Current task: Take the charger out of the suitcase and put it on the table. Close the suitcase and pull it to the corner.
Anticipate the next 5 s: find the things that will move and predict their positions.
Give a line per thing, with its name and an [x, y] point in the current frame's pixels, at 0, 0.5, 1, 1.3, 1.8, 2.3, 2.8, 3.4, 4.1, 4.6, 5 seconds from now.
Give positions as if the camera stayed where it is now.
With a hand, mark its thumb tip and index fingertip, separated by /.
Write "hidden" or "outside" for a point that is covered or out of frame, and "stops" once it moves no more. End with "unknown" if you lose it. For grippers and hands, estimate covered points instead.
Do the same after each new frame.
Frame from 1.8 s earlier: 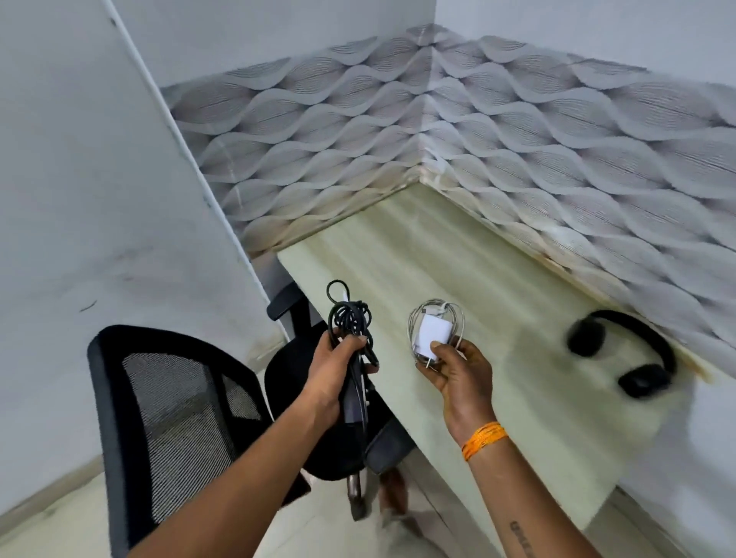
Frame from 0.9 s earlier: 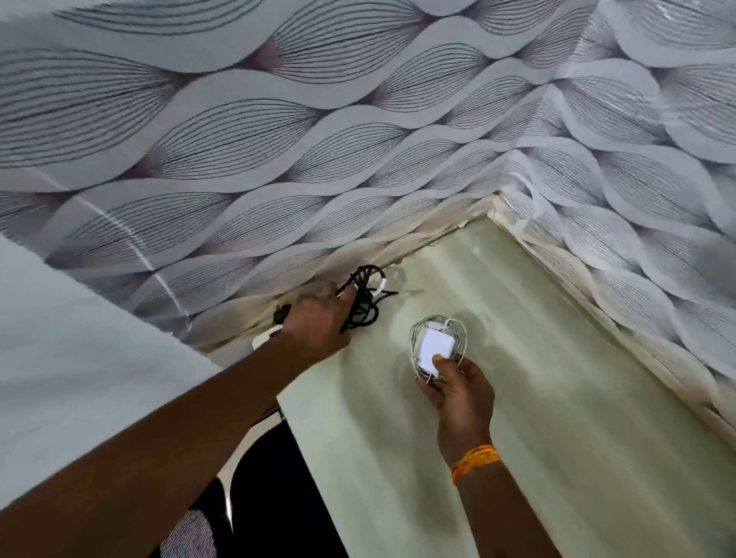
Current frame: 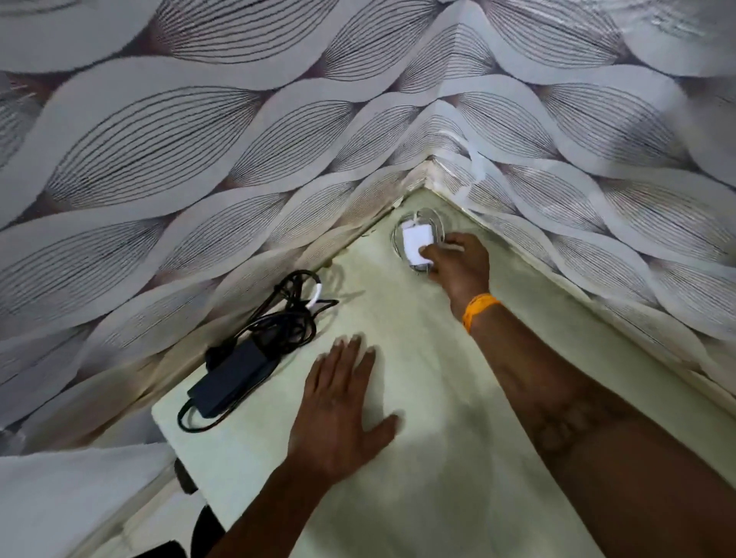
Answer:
white phone charger with coiled cable: [419, 242] [433, 213] [436, 221] [436, 221] [436, 221] hidden hidden hidden hidden hidden hidden
left hand: [400, 412]/[370, 347] [401, 406]/[370, 345] [401, 407]/[369, 355] [456, 464]/[440, 419] unknown
right hand: [419, 252]/[439, 243] [432, 220]/[449, 223] [478, 321]/[477, 327] [585, 449]/[571, 445] unknown

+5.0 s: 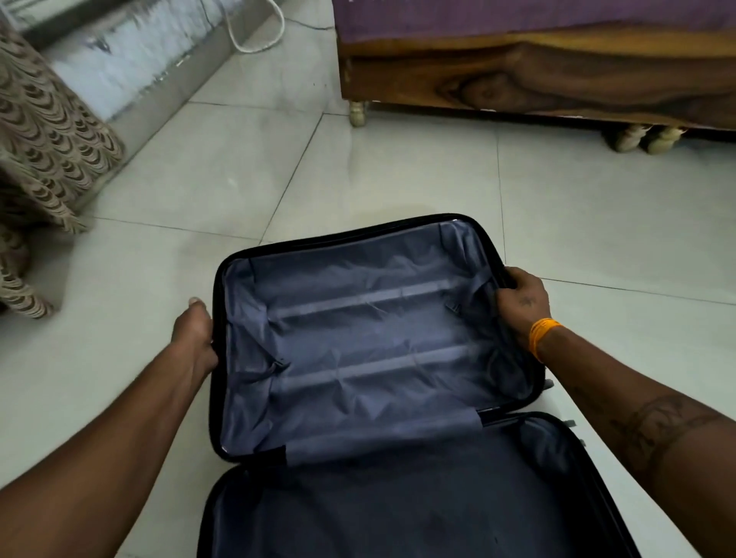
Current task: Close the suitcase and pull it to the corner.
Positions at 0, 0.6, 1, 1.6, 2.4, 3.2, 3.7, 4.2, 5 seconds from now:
black hard-shell suitcase: [385, 431] [359, 316] [340, 357] [321, 468] [357, 381] [335, 400] [384, 405] [408, 422] [436, 427]
left hand: [205, 295]/[222, 306] [108, 177]/[147, 185] [98, 227]/[110, 238] [80, 351]/[127, 378] [179, 328]/[185, 348] [188, 320]/[209, 325] [216, 345]/[227, 340] [227, 373]/[241, 373] [277, 321]/[286, 334]
right hand: [496, 297]/[487, 279] [609, 103]/[530, 151] [644, 153]/[583, 199] [521, 351]/[530, 389] [516, 330]/[507, 349] [492, 425]/[490, 421] [553, 396]/[528, 401] [556, 386]/[606, 363] [236, 396]/[283, 315]

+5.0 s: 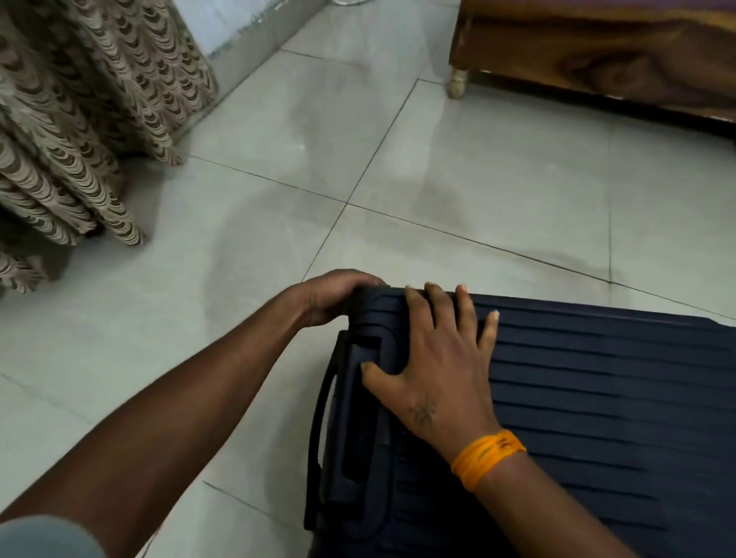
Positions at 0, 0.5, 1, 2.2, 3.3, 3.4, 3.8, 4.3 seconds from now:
black hard-shell suitcase: [541, 431] [547, 428] [561, 435] [550, 388] [514, 402] [515, 401] [522, 383] [491, 370]
right hand: [362, 359]/[410, 284] [365, 379]/[399, 296] [375, 374]/[408, 294] [369, 334]/[394, 274] [331, 453]/[350, 451] [381, 490]/[387, 517] [362, 437]/[369, 448] [515, 508]/[514, 522]

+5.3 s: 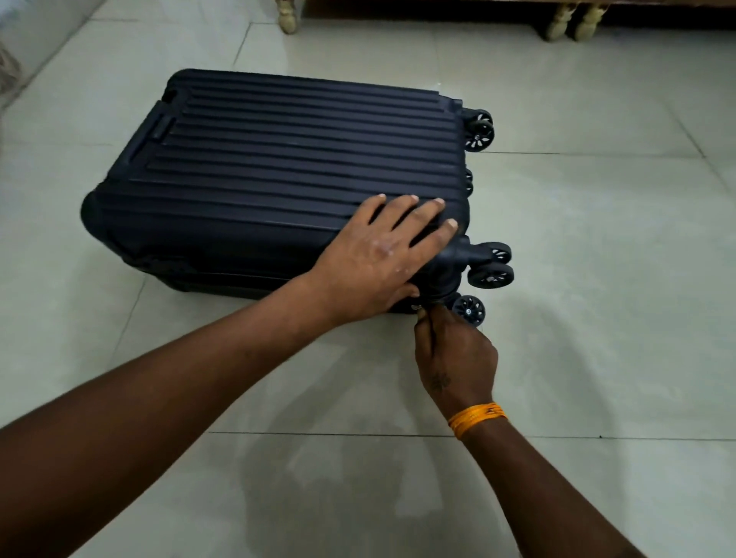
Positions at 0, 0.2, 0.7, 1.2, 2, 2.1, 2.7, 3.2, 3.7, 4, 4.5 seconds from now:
black hard-shell suitcase: [293, 184] [290, 187] [283, 182] [266, 192] [229, 191] [227, 191] [196, 282] [194, 295] [210, 296] [221, 298] [206, 161]
left hand: [411, 287]/[443, 215] [399, 285]/[429, 220] [475, 270]/[467, 231] [395, 324]/[396, 293] [417, 200]/[420, 173] [420, 207]/[421, 186] [411, 332]/[410, 300] [340, 230]/[292, 174] [46, 175]/outside [58, 191]/[88, 220] outside
right hand: [428, 317]/[430, 324] [443, 318]/[445, 333] [441, 323]/[441, 337] [437, 281]/[445, 297] [401, 284]/[405, 304] [414, 278]/[414, 291] [368, 272]/[372, 278] [357, 244]/[363, 250] [260, 124]/[278, 147] [247, 124]/[261, 156] outside

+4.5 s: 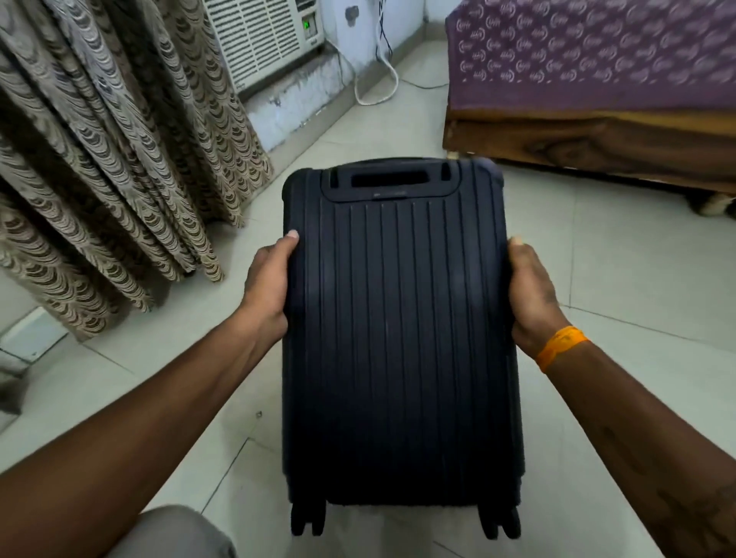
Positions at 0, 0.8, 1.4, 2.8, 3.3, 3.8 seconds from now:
black hard-shell suitcase: [399, 334] [427, 246] [430, 236] hidden hidden hidden
left hand: [297, 227]/[304, 242] [267, 202]/[283, 206] [365, 148]/[367, 136] unknown
right hand: [514, 237]/[489, 246] [623, 196]/[582, 199] [516, 151]/[526, 106] unknown

